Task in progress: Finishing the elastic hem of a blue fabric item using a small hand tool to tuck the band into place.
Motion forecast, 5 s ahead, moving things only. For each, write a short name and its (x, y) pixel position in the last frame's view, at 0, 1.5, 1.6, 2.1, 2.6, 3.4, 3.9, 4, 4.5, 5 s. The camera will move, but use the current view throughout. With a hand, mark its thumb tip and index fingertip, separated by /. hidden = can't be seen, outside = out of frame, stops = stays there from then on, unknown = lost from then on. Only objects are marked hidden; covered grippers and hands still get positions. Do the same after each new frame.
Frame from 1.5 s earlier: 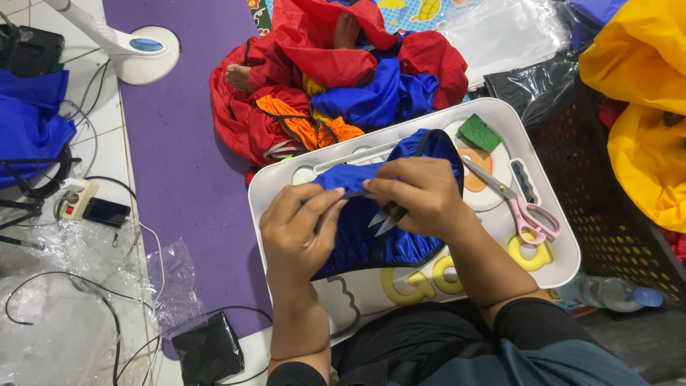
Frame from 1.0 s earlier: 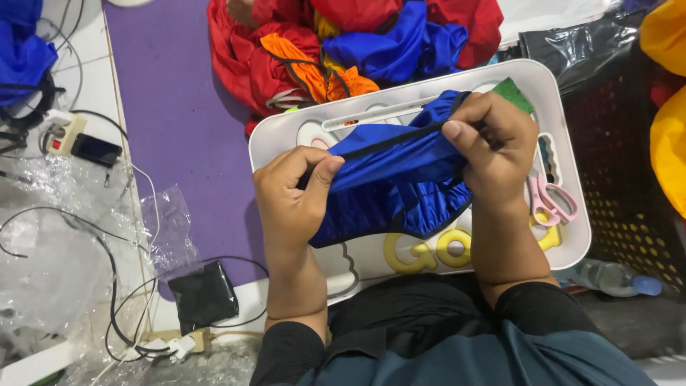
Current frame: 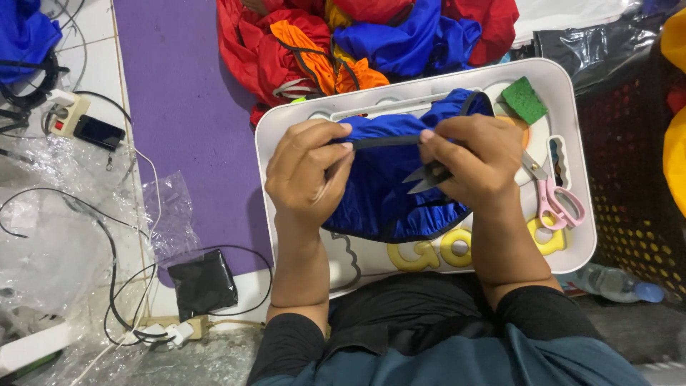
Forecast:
blue fabric cover with black elastic hem: (394, 174) (403, 180) (401, 176) (397, 164) (399, 165) (397, 163) (392, 158) (390, 157) (385, 156) (386, 164)
small black thread snips: (429, 176) (410, 180) (421, 178) (468, 149) (464, 153) (437, 170) (473, 157) (475, 156) (491, 154) (477, 156)
left hand: (352, 131)/(352, 152) (363, 137)/(364, 144) (352, 135)/(356, 139) (329, 133)/(331, 131) (339, 133)/(345, 132) (334, 136)/(338, 148) (318, 134)/(324, 154) (314, 132)/(321, 153) (300, 136)/(310, 151) (338, 129)/(347, 126)
right hand: (424, 133)/(425, 146) (396, 142)/(396, 149) (403, 137)/(406, 146) (444, 109)/(448, 117) (437, 115)/(441, 123) (423, 126)/(429, 140) (462, 109)/(465, 114) (464, 109)/(470, 115) (478, 112)/(484, 111) (439, 121)/(442, 116)

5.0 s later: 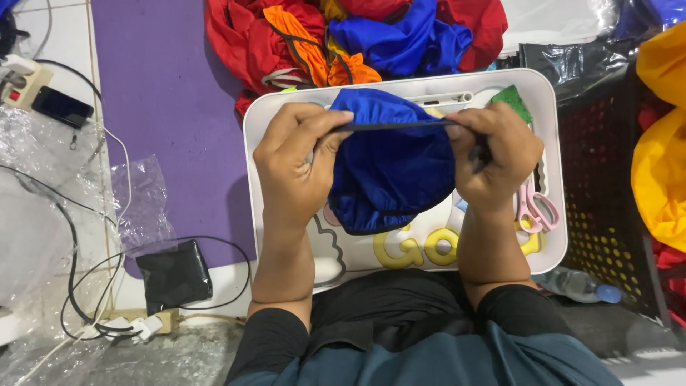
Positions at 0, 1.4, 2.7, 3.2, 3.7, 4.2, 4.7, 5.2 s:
blue fabric cover with black elastic hem: (390, 159) (418, 124) (436, 127) (416, 144) (386, 149) (338, 150) (327, 154) (342, 164)
small black thread snips: (480, 155) (527, 149) (577, 134) (524, 134) (486, 145) (413, 203) (424, 187) (383, 187)
left hand: (345, 119)/(355, 116) (339, 142)/(333, 140) (333, 139)/(331, 147) (350, 124)/(337, 116) (330, 111)/(325, 108) (309, 174)/(297, 162) (335, 179)/(332, 171) (361, 181)/(359, 175)
right hand: (446, 118)/(447, 113) (526, 104)/(541, 113) (593, 90)/(591, 102) (514, 94)/(527, 98) (455, 112)/(470, 105) (399, 197)/(399, 189) (416, 194)/(425, 170) (377, 196)/(384, 174)

